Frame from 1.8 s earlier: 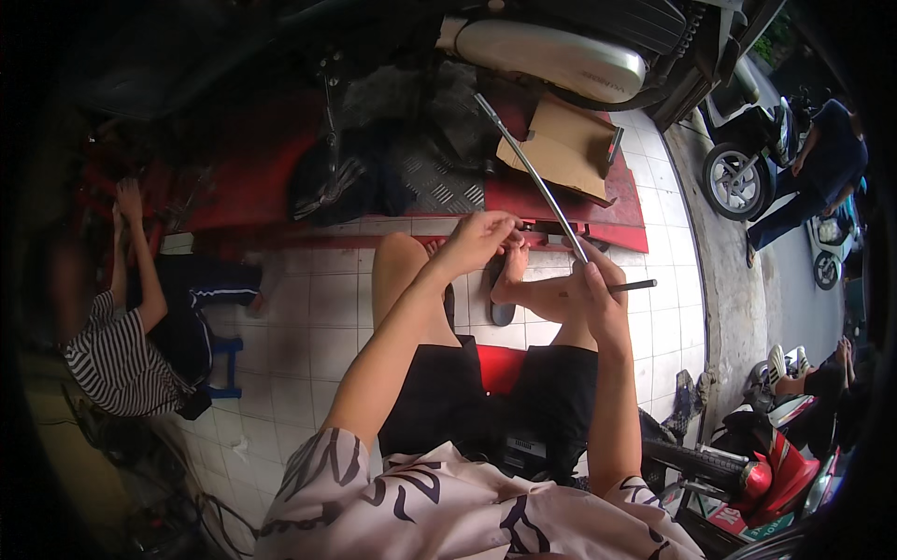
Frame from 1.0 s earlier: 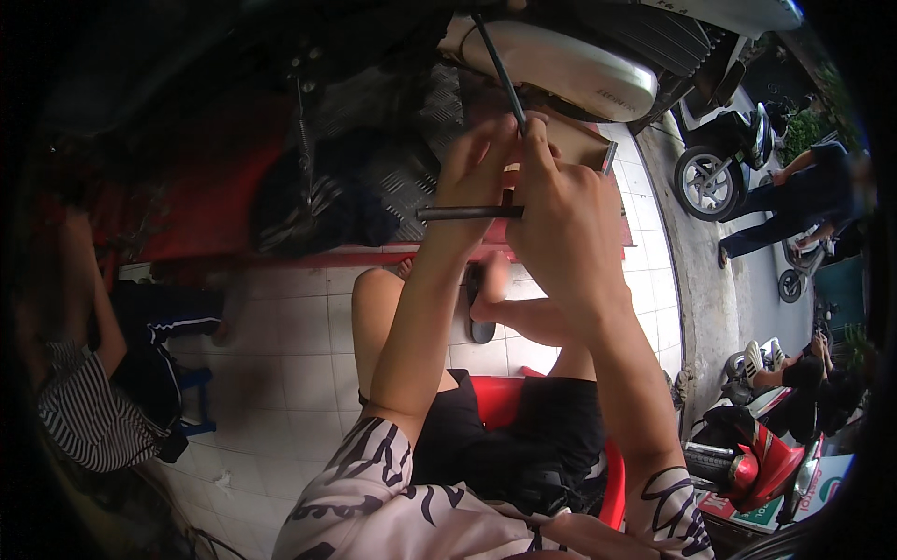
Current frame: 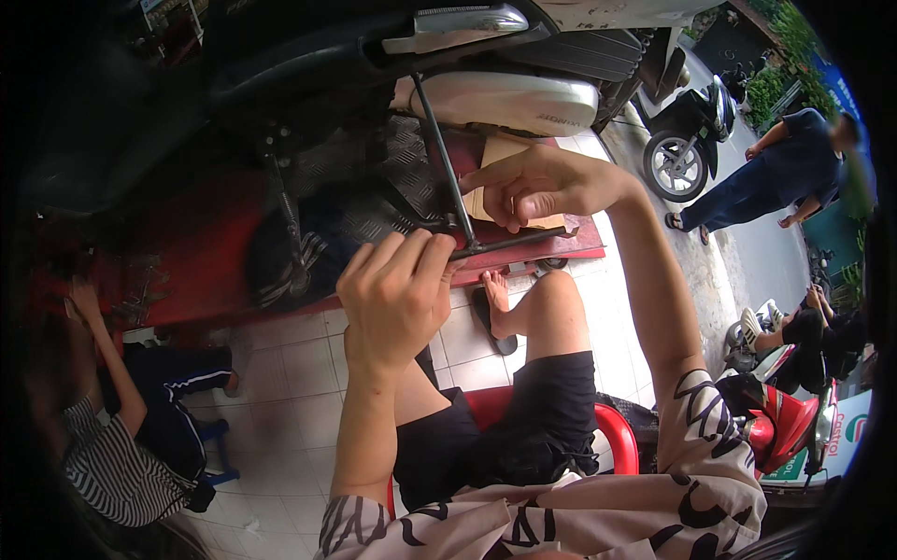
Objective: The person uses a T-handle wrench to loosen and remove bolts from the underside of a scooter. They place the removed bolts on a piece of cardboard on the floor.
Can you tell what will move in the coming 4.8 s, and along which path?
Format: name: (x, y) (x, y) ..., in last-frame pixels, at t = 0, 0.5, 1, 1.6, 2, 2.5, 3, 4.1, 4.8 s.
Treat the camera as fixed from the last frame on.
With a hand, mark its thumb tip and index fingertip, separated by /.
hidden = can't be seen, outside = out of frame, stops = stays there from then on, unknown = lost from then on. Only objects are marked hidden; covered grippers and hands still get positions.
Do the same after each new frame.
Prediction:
steel T-handle wrench: (446, 165) (412, 156) (434, 152) (418, 166) (427, 156) (431, 161) (445, 161) (443, 161) (484, 185)
left hand: (450, 255)/(440, 248) (428, 244)/(397, 268) (502, 277)/(459, 239) (448, 295)/(395, 243) (419, 276)/(387, 239) (503, 254)/(484, 231) (476, 272)/(415, 225) (490, 294)/(435, 239) (421, 120)/(413, 111)
right hand: (515, 223)/(464, 191) (422, 168)/(403, 205) (403, 173)/(396, 200) (412, 146)/(406, 171) (431, 129)/(421, 150) (422, 155)/(406, 173) (437, 132)/(418, 153) (435, 117)/(415, 132) (477, 156)/(486, 185)

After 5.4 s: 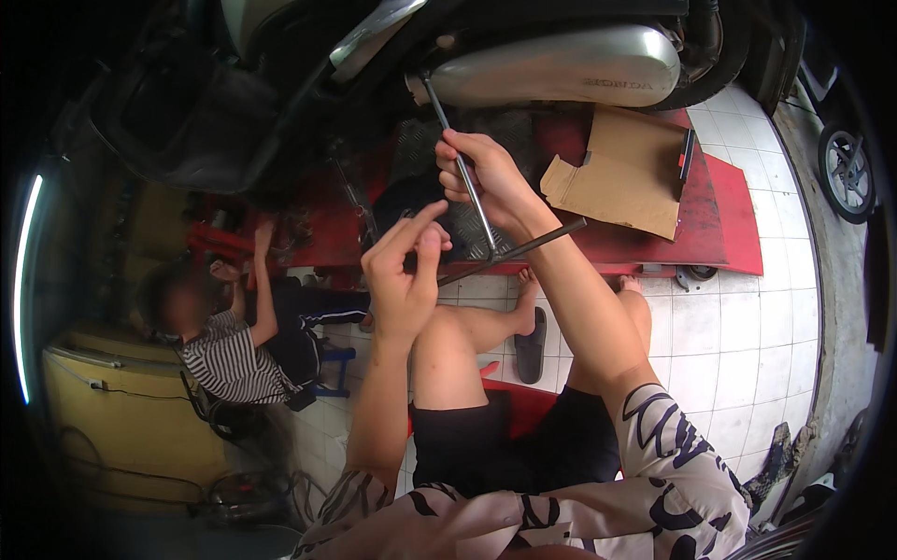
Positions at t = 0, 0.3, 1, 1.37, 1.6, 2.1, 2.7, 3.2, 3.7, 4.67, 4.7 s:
steel T-handle wrench: (461, 168) (430, 172) (381, 173) (390, 172) (394, 168) (409, 170) (546, 230) (590, 211) (617, 208) (485, 197) (483, 196)
small metal bolt: hidden hidden hidden hidden hidden hidden (424, 79) (426, 76) (606, 182) (603, 193) (603, 193)
left hand: (439, 229)/(442, 205) (449, 281)/(456, 248) (343, 277)/(314, 245) (407, 297)/(352, 244) (461, 320)/(410, 242) (365, 297)/(367, 263) (436, 75)/(420, 72) (424, 84)/(422, 89) (609, 191)/(604, 181) (501, 292)/(509, 270) (499, 291)/(507, 269)
right hand: (448, 130)/(460, 160) (421, 130)/(428, 159) (380, 157)/(377, 176) (393, 143)/(388, 165) (400, 137)/(392, 156) (406, 133)/(403, 157) (544, 218)/(553, 244) (591, 195)/(593, 222) (621, 204)/(624, 235) (484, 166)/(486, 193) (482, 165)/(484, 193)

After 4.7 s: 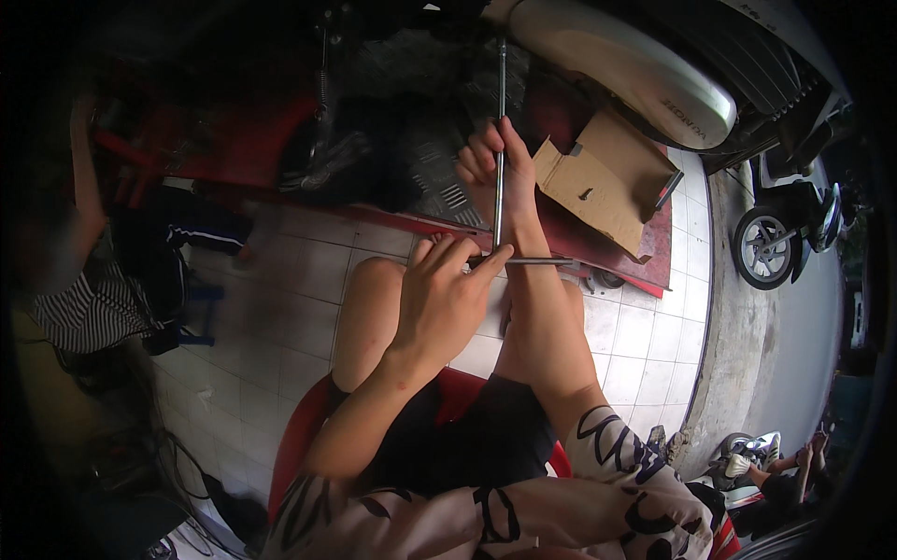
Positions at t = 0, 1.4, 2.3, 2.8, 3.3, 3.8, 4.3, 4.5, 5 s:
steel T-handle wrench: (502, 153) (485, 133) (465, 119) (472, 120) (481, 125) (463, 128) (488, 134) (486, 133) (479, 122)
left hand: (484, 271)/(507, 248) (476, 224)/(479, 235) (452, 231)/(455, 208) (414, 243)/(377, 196) (465, 270)/(425, 212) (509, 301)/(477, 238) (539, 301)/(526, 216) (465, 260)/(439, 212) (489, 269)/(468, 207)
right hand: (507, 117)/(499, 148) (512, 80)/(496, 115) (472, 168)/(442, 184) (478, 161)/(451, 179) (491, 142)/(464, 153) (471, 128)/(448, 139) (494, 120)/(472, 130) (495, 118)/(473, 126) (480, 136)/(454, 164)

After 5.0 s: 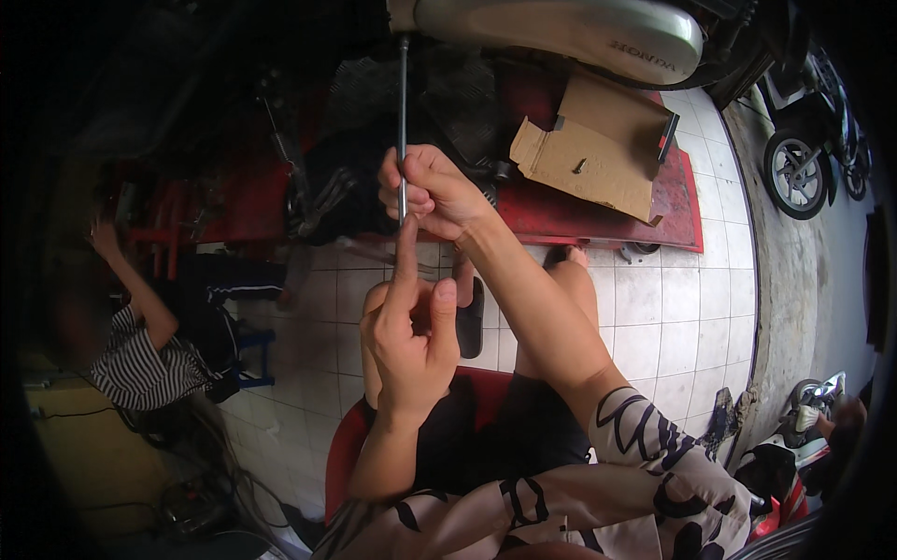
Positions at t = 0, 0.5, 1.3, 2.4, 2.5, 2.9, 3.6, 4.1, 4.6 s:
steel T-handle wrench: (402, 143) (412, 152) (421, 150) (399, 149) (405, 153) (421, 152) (409, 158) stops
left hand: (447, 280)/(415, 227) (437, 289)/(388, 236) (448, 303)/(401, 252) (470, 298)/(406, 238) (441, 288)/(380, 242) (440, 298)/(387, 243) (462, 310)/(405, 249) (490, 322)/(446, 248) (481, 340)/(456, 255)
right hand: (412, 155)/(400, 187) (426, 138)/(402, 163) (435, 118)/(408, 140) (418, 152)/(398, 181) (424, 146)/(402, 178) (438, 136)/(418, 159) (423, 128)/(403, 148) (419, 116)/(401, 139) (418, 103)/(407, 127)

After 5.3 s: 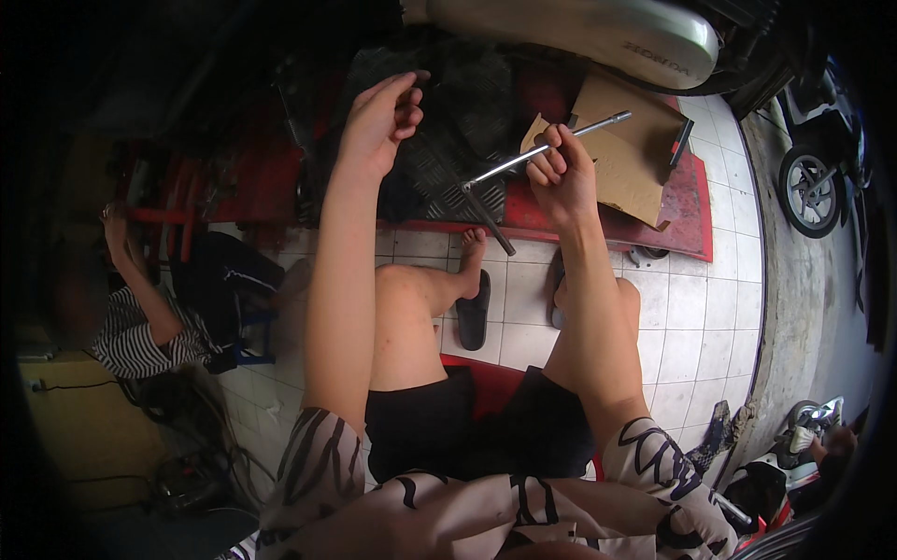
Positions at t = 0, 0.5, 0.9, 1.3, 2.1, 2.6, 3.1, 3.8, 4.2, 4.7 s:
steel T-handle wrench: (545, 148) (651, 174) (663, 188) (582, 178) (523, 155) (520, 160) (516, 161) (481, 150) (503, 147) (540, 161)
small metal bolt: hidden (417, 37) (565, 125) (571, 128) (581, 133) stops
left hand: (404, 78)/(417, 77) (403, 30)/(410, 23) (550, 128)/(552, 120) (562, 171)/(561, 152) (546, 272)/(539, 261) (535, 276)/(527, 264) (527, 267)/(519, 268) (437, 249)/(470, 265) (485, 240)/(496, 266) (535, 254)/(555, 262)
right hand: (563, 125)/(557, 143) (662, 146)/(660, 170) (662, 157)/(667, 183) (573, 167)/(589, 199) (515, 122)/(530, 154) (516, 125)/(532, 157) (514, 111)/(527, 147) (487, 95)/(484, 131) (505, 86)/(505, 123) (537, 93)/(525, 131)

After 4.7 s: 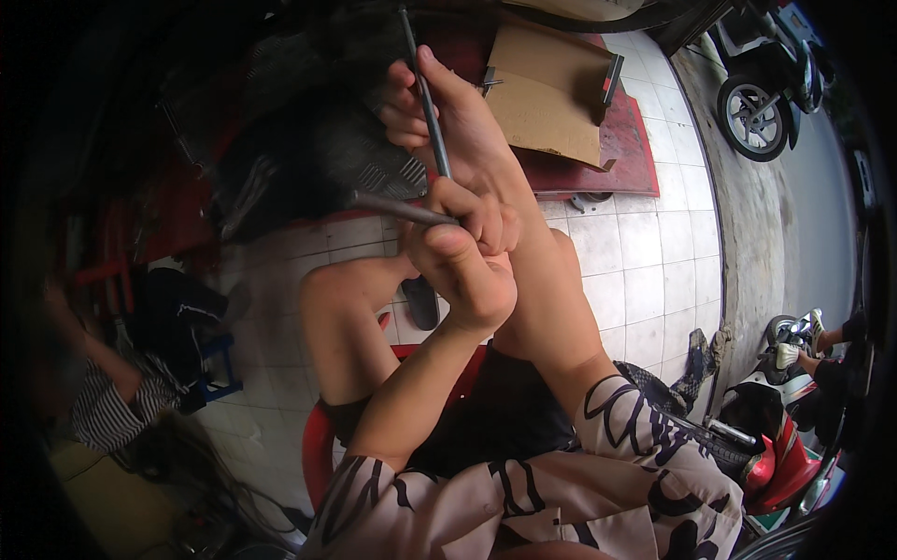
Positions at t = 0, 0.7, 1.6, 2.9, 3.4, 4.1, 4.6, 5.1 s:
steel T-handle wrench: (430, 120) (440, 119) (389, 128) (388, 125) (394, 125) (382, 127) (402, 121) (407, 121)
left hand: (432, 233)/(469, 232) (410, 238)/(335, 193) (460, 249)/(460, 243) (406, 243)/(402, 248) (372, 272)/(333, 231) (499, 318)/(456, 234) (472, 319)/(381, 232) (445, 295)/(378, 236)
right hand: (422, 48)/(413, 91) (420, 82)/(427, 120) (374, 127)/(380, 148) (386, 90)/(379, 114) (389, 113)/(386, 146) (374, 109)/(369, 134) (397, 95)/(390, 119) (404, 84)/(396, 109)

